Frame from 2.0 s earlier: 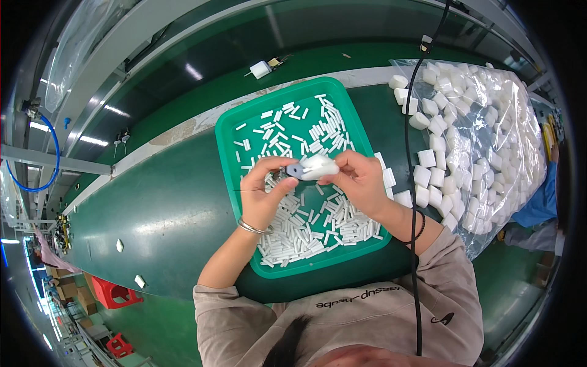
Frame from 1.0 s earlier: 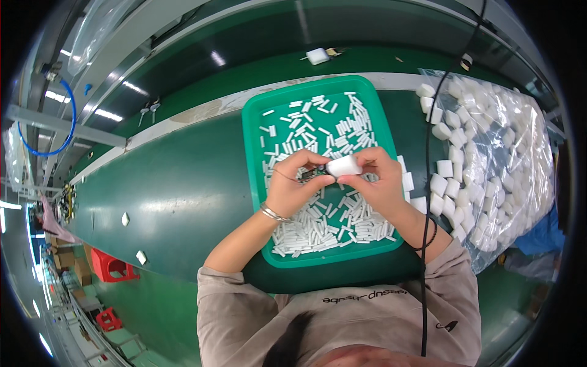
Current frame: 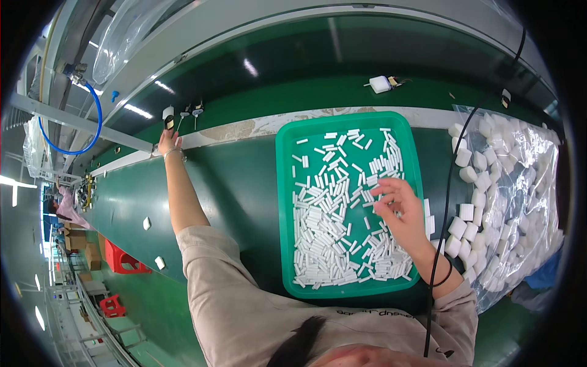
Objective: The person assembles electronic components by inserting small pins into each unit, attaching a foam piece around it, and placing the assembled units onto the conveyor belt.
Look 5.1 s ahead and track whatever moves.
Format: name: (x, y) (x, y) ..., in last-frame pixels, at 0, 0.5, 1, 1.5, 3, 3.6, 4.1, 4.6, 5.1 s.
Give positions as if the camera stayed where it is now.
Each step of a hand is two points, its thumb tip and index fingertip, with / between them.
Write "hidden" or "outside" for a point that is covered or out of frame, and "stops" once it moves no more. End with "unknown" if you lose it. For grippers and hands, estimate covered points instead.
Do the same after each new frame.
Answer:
circuit board unit with metal stem: (198, 110) (210, 99) (337, 177) (328, 188) (343, 199) (342, 207) (348, 211) (351, 218) (355, 223)
white foam piece: (468, 173) (468, 173) (468, 173) (468, 173) (480, 162) (392, 198) (386, 212) (385, 228) (384, 223)
small white pin sleeve: hidden hidden (367, 199) (373, 195) (361, 194) (358, 189) (361, 198) hidden hidden
left hand: (160, 127)/(163, 128) (218, 99)/(208, 97) (347, 187)/(345, 164) (340, 195)/(336, 176) (345, 198)/(340, 184) (340, 202)/(333, 182) (344, 208)/(332, 186) (355, 217)/(348, 196) (359, 215)/(349, 196)
right hand: (375, 204)/(379, 181) (356, 254)/(348, 237) (372, 207)/(371, 200) (382, 199)/(381, 188) (462, 170)/(470, 156) (386, 193)/(387, 173) (381, 204)/(386, 186) (375, 219)/(392, 202) (372, 214)/(389, 197)

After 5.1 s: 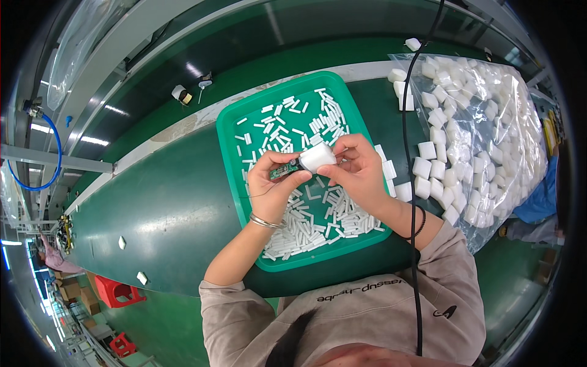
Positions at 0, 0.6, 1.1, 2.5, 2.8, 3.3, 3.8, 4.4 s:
circuit board unit with metal stem: (290, 167) (291, 168) (202, 124) (148, 132) stops
circuit board unit with metal stem: (205, 82) (205, 82) (205, 82) (268, 44) (258, 123) (258, 155) (262, 155) (287, 171)
white foam piece: (317, 158) (320, 157) (220, 111) (141, 132) stops
small white pin sleeve: hidden hidden hidden hidden hidden (314, 153) (316, 156) (313, 166)
left hand: (309, 173)/(295, 156) (314, 171)/(300, 152) (199, 125)/(204, 128) (272, 56)/(258, 54) (249, 124)/(258, 114) (269, 152)/(266, 139) (272, 152)/(268, 141) (308, 171)/(295, 157)
right hand: (321, 167)/(335, 147) (321, 166)/(336, 151) (327, 157)/(331, 139) (314, 208)/(314, 197) (319, 198)/(320, 185) (328, 157)/(322, 149) (327, 159)/(322, 149) (327, 164)/(326, 157)

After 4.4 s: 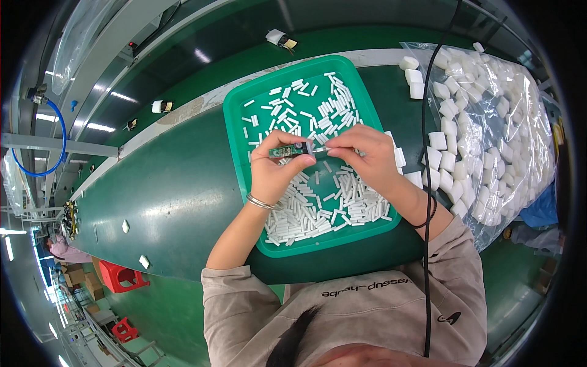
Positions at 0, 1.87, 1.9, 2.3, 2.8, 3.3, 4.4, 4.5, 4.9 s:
circuit board unit with metal stem: (293, 150) (287, 143) (288, 143) (298, 150) (303, 158) (303, 154) (140, 98) (123, 100) (123, 100)
circuit board unit with metal stem: (131, 125) (131, 125) (131, 125) (131, 125) (131, 125) (131, 125) (131, 125) (131, 125) (192, 67)
white foam piece: (414, 77) (331, 140) (332, 141) (332, 152) (332, 153) (332, 151) (132, 100) (117, 101) (117, 101)
small white pin sleeve: (320, 150) (314, 136) (315, 137) hidden hidden hidden hidden hidden hidden
left hand: (315, 155)/(302, 140) (298, 147)/(285, 131) (300, 149)/(287, 132) (314, 160)/(304, 138) (322, 167)/(315, 147) (319, 163)/(311, 142) (140, 119)/(142, 121) (132, 116)/(115, 124) (192, 93)/(192, 75)
right hand: (335, 148)/(334, 140) (337, 145)/(337, 121) (338, 146)/(338, 121) (337, 160)/(349, 130) (334, 168)/(354, 149) (336, 155)/(349, 144) (334, 162)/(331, 148) (326, 172)/(318, 155) (346, 155)/(339, 139)

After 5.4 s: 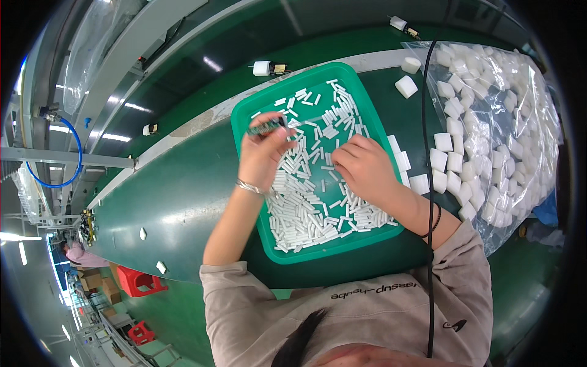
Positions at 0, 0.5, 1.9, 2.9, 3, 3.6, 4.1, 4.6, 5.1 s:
circuit board unit with metal stem: (269, 127) (274, 151) (296, 164) (298, 166) (298, 165) (288, 163) (290, 162) (299, 165) (302, 171)
white foam piece: (406, 86) (406, 86) (406, 86) (404, 85) (400, 99) (327, 153) (336, 150) (335, 160) (333, 163)
left hand: (284, 127)/(279, 113) (296, 152)/(283, 135) (318, 171)/(306, 148) (318, 169)/(304, 152) (316, 168)/(303, 151) (309, 168)/(295, 146) (311, 167)/(298, 146) (320, 174)/(306, 151) (324, 177)/(315, 157)
right hand: (345, 162)/(339, 155) (337, 156)/(338, 148) (341, 160)/(340, 153) (399, 89)/(399, 68) (401, 99)/(401, 87) (334, 153)/(324, 139) (336, 158)/(333, 136) (337, 167)/(337, 147) (333, 180)/(348, 152)

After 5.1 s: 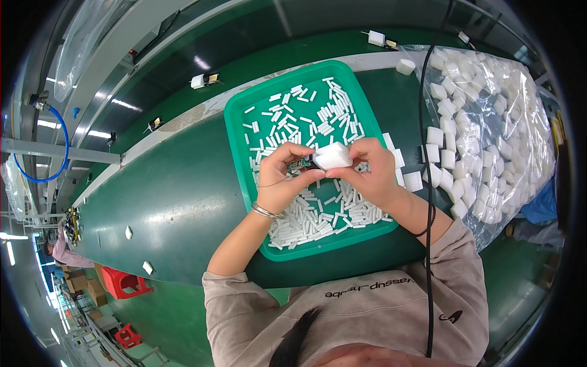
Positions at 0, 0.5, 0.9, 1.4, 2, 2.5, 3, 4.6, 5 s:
circuit board unit with metal stem: (304, 162) (303, 157) (318, 139) (316, 147) (323, 146) (329, 150) (330, 146) (203, 85) (203, 85)
circuit board unit with metal stem: (154, 124) (154, 124) (154, 124) (154, 124) (154, 124) (154, 124) (154, 124) (207, 73) (275, 124)
white foam piece: (332, 157) (329, 154) (341, 135) (334, 146) (340, 143) (344, 146) (346, 143) (193, 82) (193, 82)
clear plastic bag of foam pieces: (490, 133) (490, 133) (490, 133) (500, 134) (512, 138) (510, 141) (509, 140) (493, 132) (493, 132)
left hand: (322, 172)/(313, 151) (317, 168)/(309, 147) (305, 159)/(305, 142) (297, 152)/(296, 146) (294, 149)/(294, 143) (294, 147)/(294, 144) (294, 146)/(293, 142) (225, 77)/(220, 73) (287, 138)/(278, 116)
right hand: (332, 174)/(348, 146) (337, 161)/(348, 153) (348, 139)/(357, 133) (417, 93)/(424, 80) (429, 86)/(458, 73) (416, 103)/(436, 89) (425, 113)/(439, 102) (327, 212)/(326, 199) (330, 182)/(333, 171)

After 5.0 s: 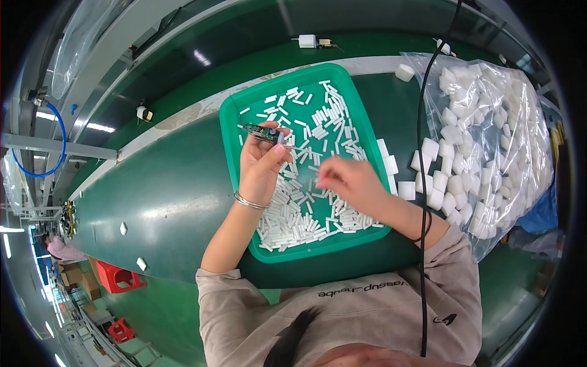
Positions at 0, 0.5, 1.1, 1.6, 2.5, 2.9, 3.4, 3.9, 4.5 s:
circuit board unit with metal stem: (265, 134) (264, 139) (295, 167) (299, 168) (283, 149) (287, 148) (280, 153) (278, 157) (290, 162)
white foam piece: hidden hidden hidden (432, 150) (430, 145) (420, 123) (403, 121) (326, 156) (325, 162)
small white pin sleeve: hidden (331, 161) (340, 164) (321, 171) (307, 140) (308, 141) (311, 142) (318, 150) hidden
left hand: (280, 143)/(273, 119) (282, 149)/(274, 124) (318, 178)/(309, 156) (316, 174)/(304, 155) (290, 145)/(283, 132) (291, 145)/(284, 132) (297, 154)/(287, 138) (305, 162)/(296, 140) (311, 173)/(308, 149)
right hand: (322, 188)/(326, 177) (334, 163)/(331, 156) (336, 162)/(337, 156) (327, 183)/(330, 164) (438, 153)/(432, 133) (430, 129)/(425, 114) (405, 130)/(411, 111) (331, 163)/(333, 131) (326, 176)/(341, 154)

